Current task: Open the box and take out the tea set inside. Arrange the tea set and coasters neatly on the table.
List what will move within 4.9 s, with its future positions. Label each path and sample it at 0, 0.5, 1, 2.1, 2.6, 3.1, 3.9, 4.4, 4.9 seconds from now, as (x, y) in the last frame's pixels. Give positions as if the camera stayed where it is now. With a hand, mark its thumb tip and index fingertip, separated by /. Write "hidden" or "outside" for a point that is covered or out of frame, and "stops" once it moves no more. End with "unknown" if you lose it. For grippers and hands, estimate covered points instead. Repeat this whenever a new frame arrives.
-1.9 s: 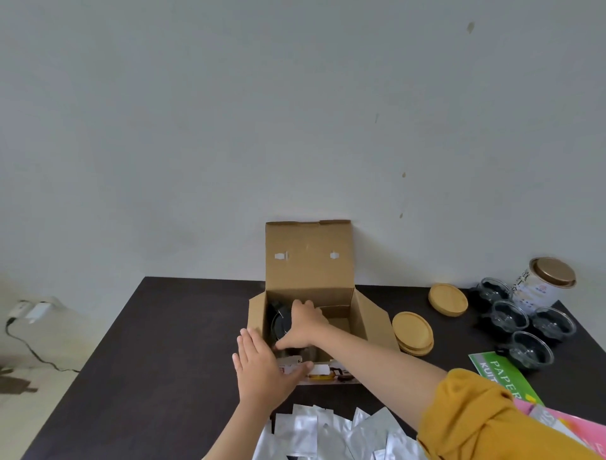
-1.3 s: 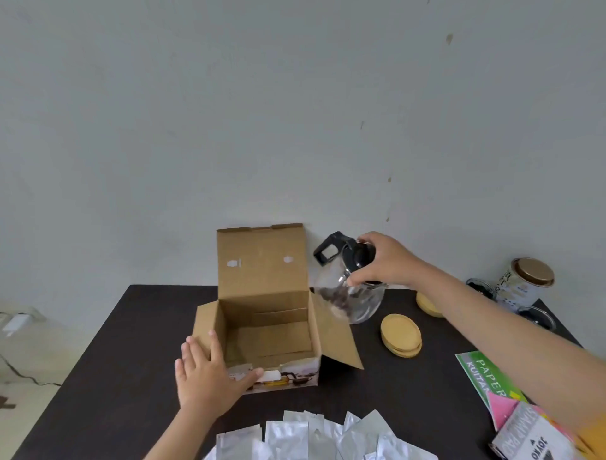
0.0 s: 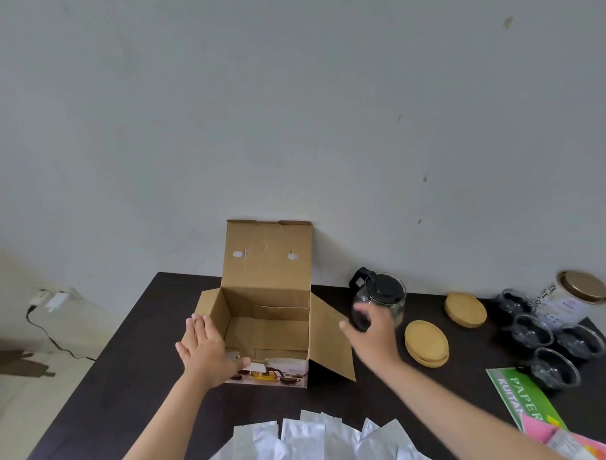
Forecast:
red cardboard tea set box: (267, 336) (266, 337) (262, 338) (264, 338) (254, 338) (258, 336) stops
left hand: (251, 353)/(205, 312) (248, 366)/(197, 341) (247, 375)/(213, 332) (247, 381)/(214, 335) (248, 377)/(188, 328) (215, 352)/(204, 340) (216, 344)/(198, 351) (218, 348)/(192, 345) (230, 343)/(219, 321)
right hand: (341, 325)/(351, 307) (329, 362)/(324, 359) (306, 371)/(301, 350) (290, 280)/(318, 260) (287, 376)/(300, 291) (292, 355)/(291, 314) (285, 359)/(291, 316) (285, 355)/(291, 316) (270, 376)/(265, 370)

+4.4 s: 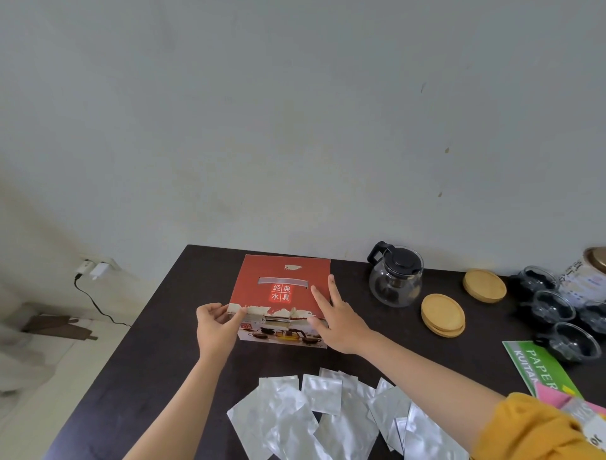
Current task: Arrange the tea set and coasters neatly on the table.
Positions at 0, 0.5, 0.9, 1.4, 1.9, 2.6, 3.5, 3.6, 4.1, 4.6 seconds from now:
red cardboard tea set box: (281, 300) (284, 297) (283, 298) (284, 297) (283, 297) (292, 294) (315, 263) (314, 262) stops
left hand: (245, 307)/(222, 304) (255, 304)/(246, 285) (258, 306)/(247, 285) (267, 314)/(247, 284) (275, 316)/(248, 284) (277, 317)/(254, 281) (298, 274)/(283, 244) (304, 279)/(284, 246) (390, 330)/(373, 308) (414, 327)/(374, 312)
right hand: (306, 315)/(312, 282) (292, 334)/(287, 328) (286, 324)/(284, 325) (287, 331)/(284, 323) (287, 321)/(289, 315) (304, 315)/(330, 281) (347, 286)/(339, 250) (348, 287)/(347, 253) (429, 318)/(428, 310) (427, 321)/(442, 292)

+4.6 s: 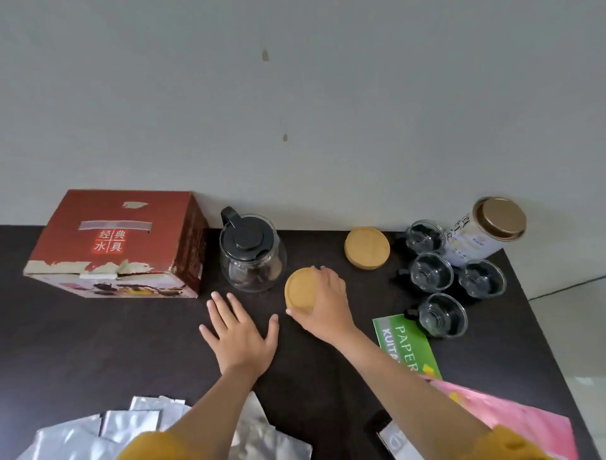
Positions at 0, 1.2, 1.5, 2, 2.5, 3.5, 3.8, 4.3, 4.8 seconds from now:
round wooden coaster: (307, 288) (363, 296) stops
round wooden coaster: (366, 247) (366, 247) (366, 247) (362, 246) (311, 250) stops
glass cup with black handle: (424, 239) (424, 239) (424, 239) (424, 239) (424, 239) (424, 238) (422, 237) (338, 238) (315, 243)
right hand: (287, 308)/(313, 265) (345, 310)/(366, 282) (341, 281)/(364, 261) (341, 257)/(376, 234) (292, 263)/(318, 232) (408, 245)/(441, 226) (410, 245)/(438, 231) (321, 246)/(346, 228) (295, 251)/(327, 230)

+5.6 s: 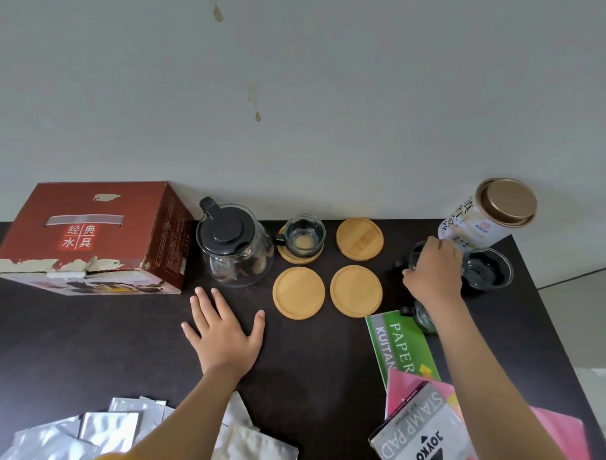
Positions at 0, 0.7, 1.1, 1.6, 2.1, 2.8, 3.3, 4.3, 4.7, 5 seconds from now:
glass cup with black handle: (427, 260) (363, 234) (356, 232) (363, 232) (368, 233) stops
glass cup with black handle: (429, 315) (429, 315) (429, 315) (429, 315) (439, 304) (430, 296) (312, 280) (299, 286) stops
right hand: (407, 272)/(432, 246) (347, 244)/(370, 216) (337, 242)/(358, 211) (343, 242)/(374, 207) (406, 302)/(454, 281) (398, 293)/(449, 276) (283, 282)/(322, 256) (410, 278)/(446, 275) (461, 258)/(514, 289) (466, 257)/(501, 280)

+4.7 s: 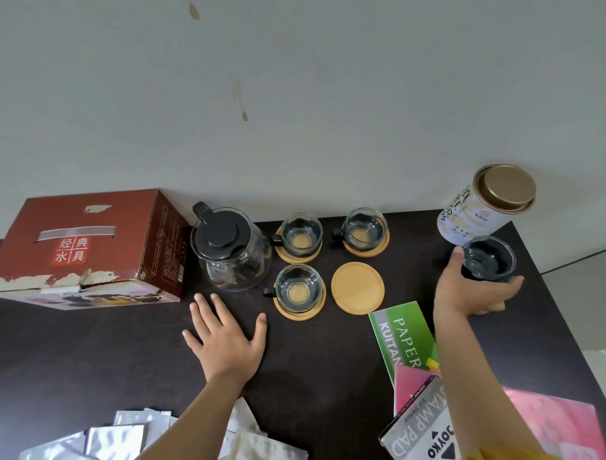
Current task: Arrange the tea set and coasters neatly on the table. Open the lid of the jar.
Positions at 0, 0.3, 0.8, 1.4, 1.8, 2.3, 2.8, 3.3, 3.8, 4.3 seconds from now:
glass cup with black handle: (488, 260) (486, 261) (387, 272) (362, 281) stops
white tea canister: (476, 211) (476, 211) (476, 211) (476, 211) (476, 211) (483, 216) (458, 212) (437, 213) (427, 214) (427, 215)
gold canister lid: (507, 187) (507, 187) (507, 187) (507, 187) (507, 187) (507, 187) (500, 186) (506, 243) (430, 271) (429, 272)
left hand: (261, 315)/(215, 299) (261, 315)/(215, 299) (261, 316)/(215, 300) (260, 315)/(214, 299) (250, 320)/(212, 302) (394, 264)/(363, 232) (486, 222)/(460, 185) (473, 226)/(435, 190) (453, 231)/(417, 189) (406, 290)/(357, 246)
right hand: (460, 248)/(517, 276) (465, 247)/(502, 268) (357, 273)/(410, 264) (333, 282)/(385, 273) (355, 280)/(415, 271) (488, 221)/(521, 216) (484, 187)/(519, 175) (482, 249)/(520, 243) (409, 281)/(442, 264) (390, 327)/(421, 300)

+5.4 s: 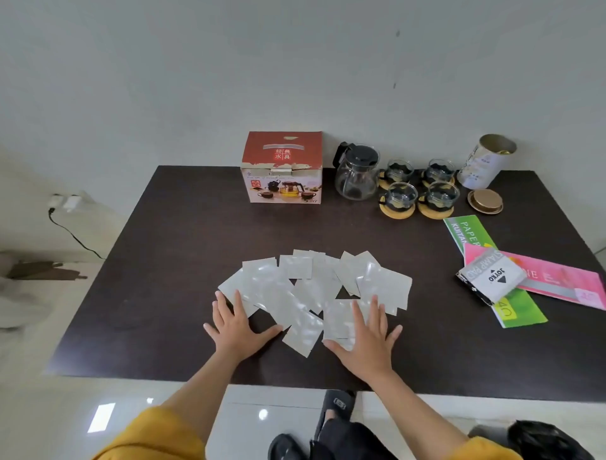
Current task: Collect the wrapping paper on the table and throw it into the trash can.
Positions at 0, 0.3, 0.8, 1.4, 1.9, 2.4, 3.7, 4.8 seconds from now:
pile of silver foil wrappers: (314, 292) (321, 292) (326, 280) (314, 280) (307, 284) (312, 293) stops
left hand: (284, 324)/(234, 290) (303, 317)/(257, 275) (303, 289)/(279, 272) (322, 322)/(284, 274) (323, 319)/(292, 272) (324, 323)/(282, 274) (295, 285)/(276, 274) (334, 313)/(286, 275)
right hand: (323, 339)/(354, 299) (338, 311)/(378, 271) (338, 287)/(363, 269) (329, 282)/(345, 269) (310, 273)/(327, 253) (292, 257)/(297, 238) (341, 289)/(360, 277) (313, 268)/(319, 272)

